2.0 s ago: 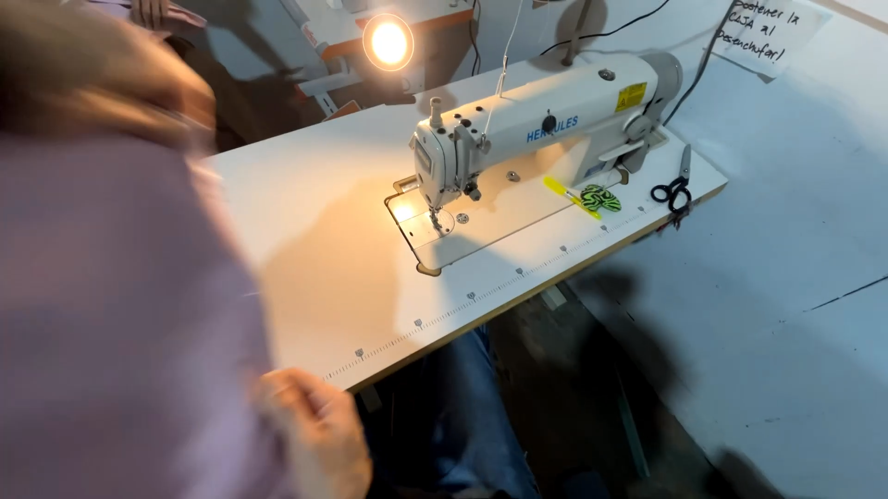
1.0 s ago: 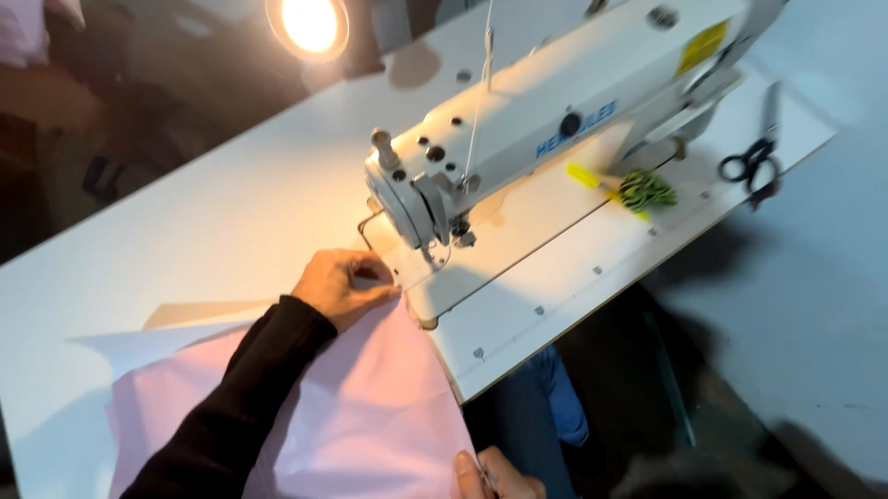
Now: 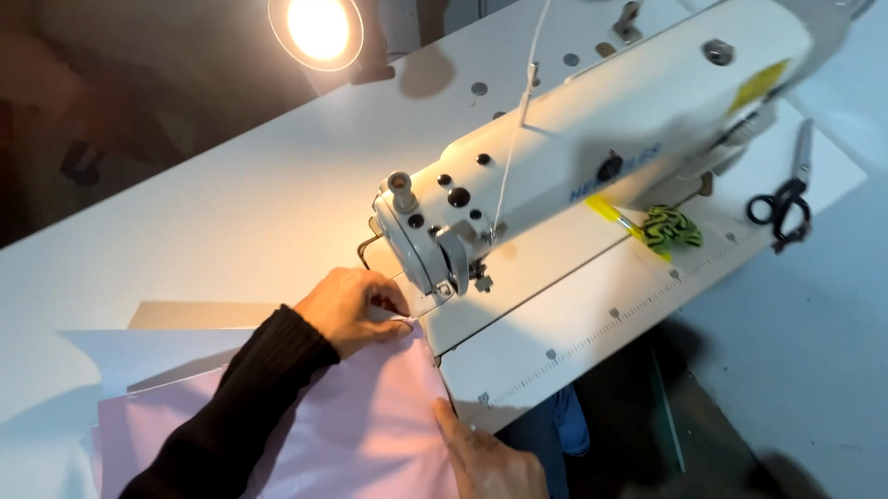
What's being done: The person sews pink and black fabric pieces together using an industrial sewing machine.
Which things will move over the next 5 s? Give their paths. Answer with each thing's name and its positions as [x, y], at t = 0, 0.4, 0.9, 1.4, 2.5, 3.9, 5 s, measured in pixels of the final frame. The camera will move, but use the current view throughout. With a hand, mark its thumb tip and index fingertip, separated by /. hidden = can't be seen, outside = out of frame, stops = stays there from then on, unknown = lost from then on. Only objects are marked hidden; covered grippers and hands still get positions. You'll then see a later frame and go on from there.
pink layered fabric pieces: [312, 430] [309, 410] [312, 449] [342, 442] [338, 449] [308, 486] outside
left hand: [405, 327]/[401, 309] [399, 296]/[392, 276] [402, 290]/[390, 280] [410, 273]/[392, 262] [414, 279]/[382, 278] [427, 358]/[427, 315] [423, 362]/[437, 324]
right hand: [450, 444]/[446, 405] [463, 413]/[451, 370] [470, 392]/[454, 358] [474, 372]/[462, 347] [486, 398]/[467, 365] [475, 397]/[474, 356] outside

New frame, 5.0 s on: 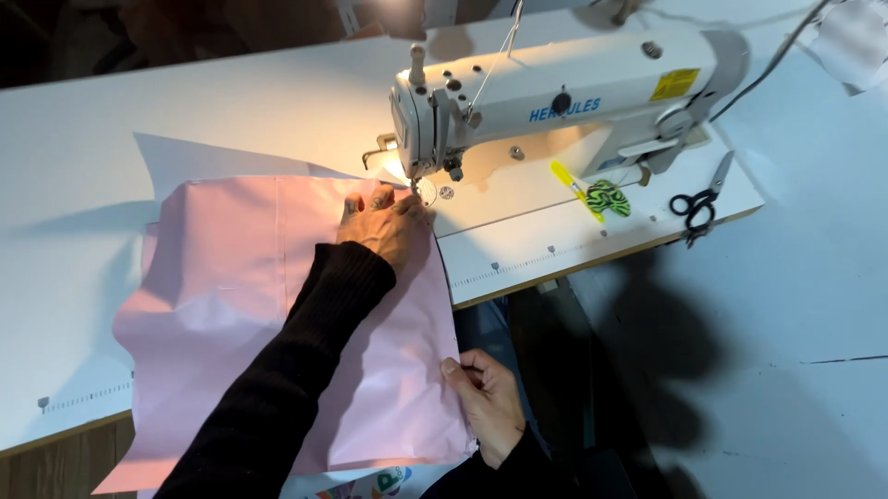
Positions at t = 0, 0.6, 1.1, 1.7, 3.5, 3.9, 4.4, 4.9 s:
left hand: [395, 238]/[413, 218] [396, 228]/[406, 209] [390, 221]/[405, 206] [388, 221]/[401, 200] [393, 234]/[406, 209] [384, 224]/[394, 202] [394, 227]/[397, 200] [396, 225]/[406, 204]
right hand: [446, 365]/[443, 373] [471, 386]/[463, 387] [476, 384]/[472, 387] [472, 365]/[472, 372] [516, 360]/[511, 354] [612, 177]/[615, 151] [606, 186]/[602, 175] [605, 182]/[599, 172]

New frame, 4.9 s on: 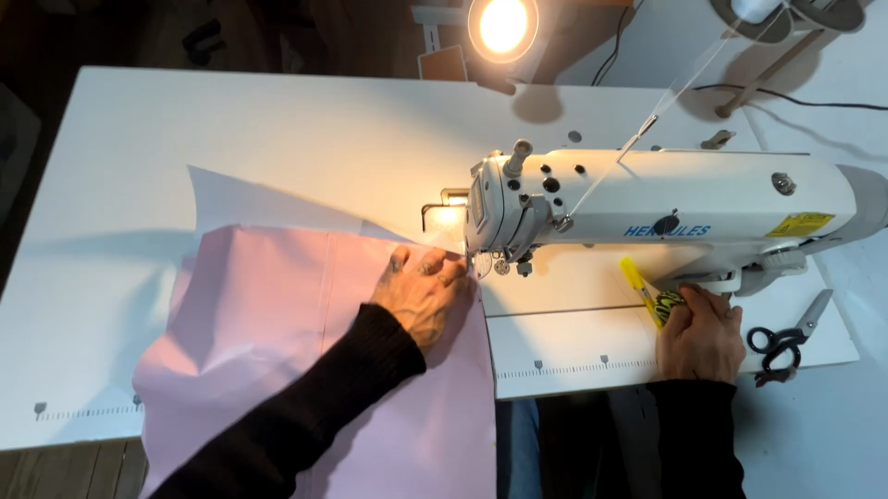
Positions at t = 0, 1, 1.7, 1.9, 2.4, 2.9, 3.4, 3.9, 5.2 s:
pink layered fabric pieces: [319, 381] [320, 371] [323, 373] [329, 373] [332, 368] [339, 361] [341, 346] [348, 332] [311, 367]
left hand: [447, 301]/[462, 278] [438, 286]/[450, 273] [438, 291]/[457, 268] [444, 301]/[457, 273] [460, 301]/[464, 274] [472, 345]/[482, 316] [466, 375]/[491, 320] [475, 370]/[493, 331] outside
right hand: [690, 307]/[684, 292] [500, 474]/[503, 474] [498, 487]/[502, 494] [500, 487]/[504, 495] [509, 474]/[512, 477] [523, 317]/[530, 310] [488, 275]/[499, 280] [554, 338]/[565, 337] [446, 485]/[436, 488]

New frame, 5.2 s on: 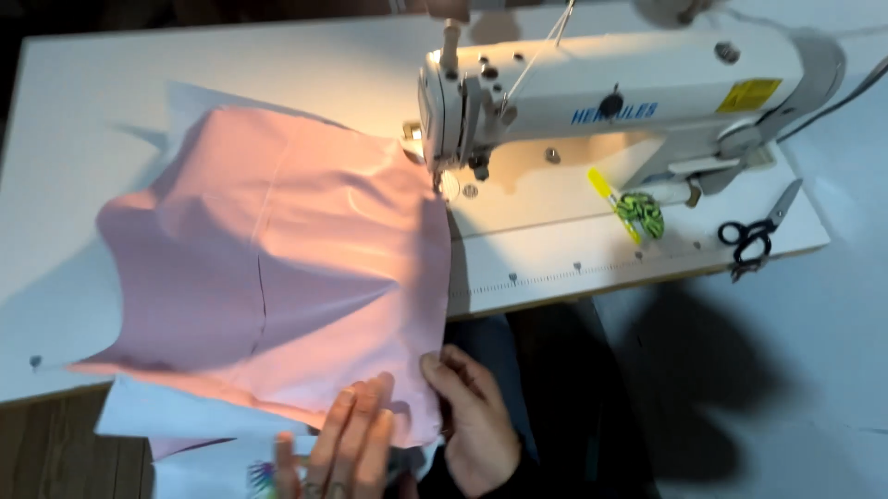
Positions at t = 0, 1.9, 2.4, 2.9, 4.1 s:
pink layered fabric pieces: [284, 270] [232, 202] [256, 229] hidden [280, 227]
right hand: [426, 370]/[418, 375] [445, 305]/[431, 281] [443, 230]/[434, 220] [459, 254]/[459, 238] [431, 257]/[430, 273]

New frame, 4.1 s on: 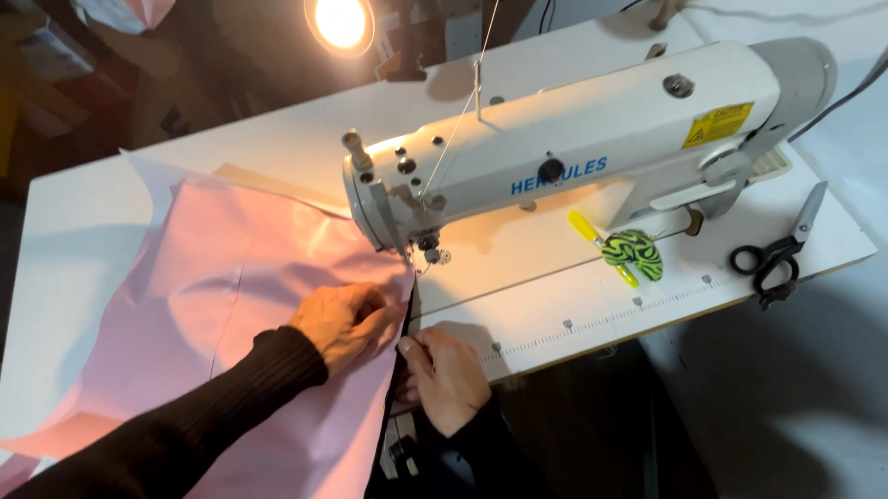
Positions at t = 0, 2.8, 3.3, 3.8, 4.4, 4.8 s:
pink layered fabric pieces: [236, 340] [212, 292] [223, 310] [225, 303] [225, 298] [231, 298]
right hand: [404, 341]/[407, 356] [423, 379]/[399, 361] [420, 379]/[401, 357] [418, 382]/[398, 361] stops

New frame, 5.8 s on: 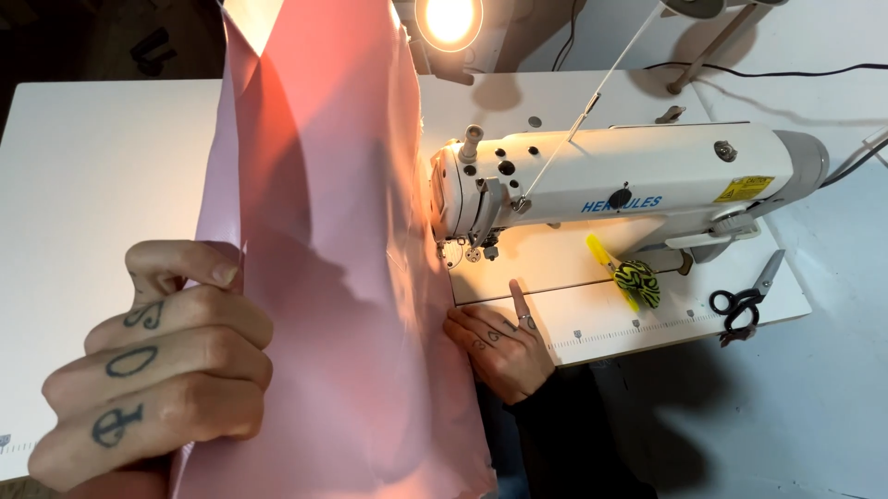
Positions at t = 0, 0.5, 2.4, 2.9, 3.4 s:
pink layered fabric pieces: [333, 249] [320, 237] [319, 187] [314, 201] [353, 209]
left hand: [241, 461]/[246, 422] [266, 356]/[252, 366] [243, 233]/[205, 253] unknown
right hand: [469, 342]/[450, 321] [465, 330]/[450, 311] [477, 329]/[459, 299] [486, 385]/[470, 349] [485, 389]/[462, 354]

